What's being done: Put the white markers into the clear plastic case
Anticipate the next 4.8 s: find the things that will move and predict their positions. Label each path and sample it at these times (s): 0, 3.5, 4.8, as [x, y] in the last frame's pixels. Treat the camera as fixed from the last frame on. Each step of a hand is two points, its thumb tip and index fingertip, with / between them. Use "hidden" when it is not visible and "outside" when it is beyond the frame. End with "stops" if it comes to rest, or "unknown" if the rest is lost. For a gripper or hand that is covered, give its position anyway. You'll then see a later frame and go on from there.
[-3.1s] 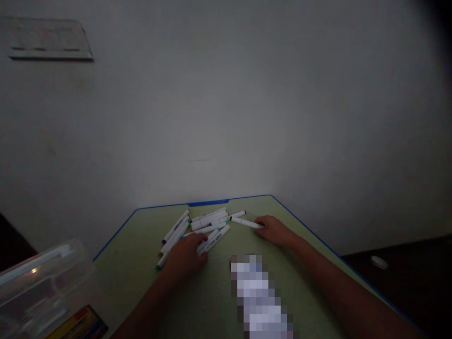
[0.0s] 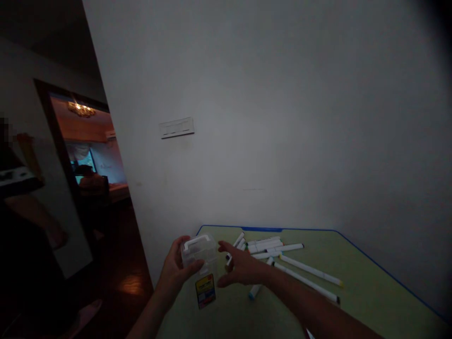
clear plastic case: hidden [211, 233] [221, 250]
right hand: [216, 291]/[213, 246] [315, 270]/[308, 267] [285, 225]/[288, 230]

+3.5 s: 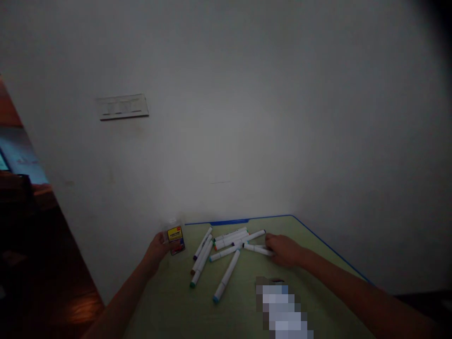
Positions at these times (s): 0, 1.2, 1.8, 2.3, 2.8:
clear plastic case: [174, 236] [186, 253] [189, 256] [191, 257] [191, 260]
white marker with black ends: hidden [255, 222] [196, 213] [179, 237] [180, 249]
left hand: [182, 241]/[175, 234] [197, 272]/[195, 259] [198, 278]/[195, 251] [197, 278]/[191, 248] [195, 278]/[189, 251]
right hand: [275, 257]/[270, 255] [247, 220]/[250, 225] [197, 207]/[196, 204] [179, 227]/[175, 221] [181, 238]/[176, 232]

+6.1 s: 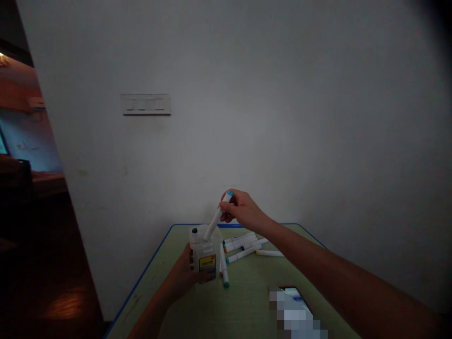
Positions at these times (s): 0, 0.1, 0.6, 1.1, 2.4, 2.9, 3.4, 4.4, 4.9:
white marker with blue ends: [218, 216] [212, 220] [201, 239] [201, 246] [204, 245] stops
white marker with green ends: [224, 266] [224, 266] [224, 266] [224, 266] [224, 266] [225, 252] [245, 220] [209, 236] [212, 239]
left hand: [211, 276]/[204, 249] [211, 276]/[204, 249] [211, 277]/[203, 248] [211, 277]/[203, 249] [212, 277]/[206, 250] [212, 273]/[208, 253] [210, 275]/[204, 248] [213, 267]/[207, 252] [212, 268]/[206, 254]
right hand: [218, 205]/[222, 206] [213, 211]/[215, 211] [202, 226]/[199, 228] [203, 235]/[199, 232] [230, 246]/[228, 245] [222, 279]/[222, 267] [250, 216]/[250, 219] [208, 226]/[205, 223] [210, 230]/[207, 227]

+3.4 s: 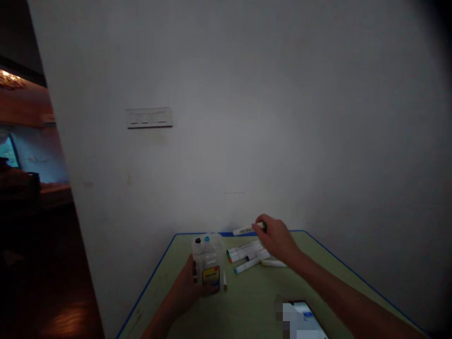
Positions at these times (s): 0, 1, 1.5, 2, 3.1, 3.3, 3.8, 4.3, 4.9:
white marker with green ends: [249, 229] [212, 247] [215, 250] [215, 251] [212, 253] stops
white marker with light blue ends: [249, 264] [249, 264] [249, 264] [249, 264] [249, 264] [249, 264] [247, 266] [236, 259] [228, 210]
left hand: [215, 288]/[208, 259] [218, 280]/[211, 263] stops
right hand: [254, 225]/[253, 227] [211, 236]/[208, 233] [213, 240]/[210, 237] [212, 238]/[208, 235] [213, 242]/[209, 230] [226, 229]/[224, 228] [244, 271]/[240, 268] [247, 254]/[242, 255] [236, 193]/[238, 197]

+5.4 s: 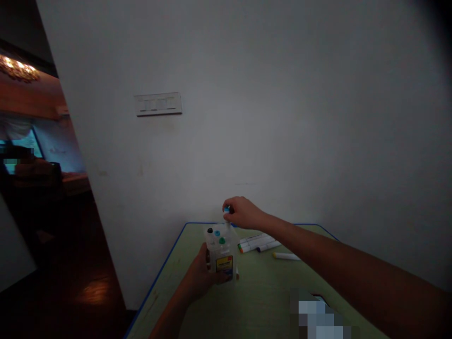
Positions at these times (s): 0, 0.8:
white marker with light blue ends: [228, 229] [227, 242]
right hand: [227, 216]/[222, 213] [228, 230]/[221, 224]

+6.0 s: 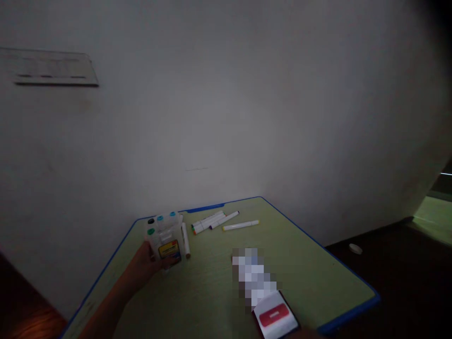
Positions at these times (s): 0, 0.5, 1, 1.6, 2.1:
white marker with yellow ends: [241, 225] [241, 225] [241, 225] [211, 199] [163, 231]

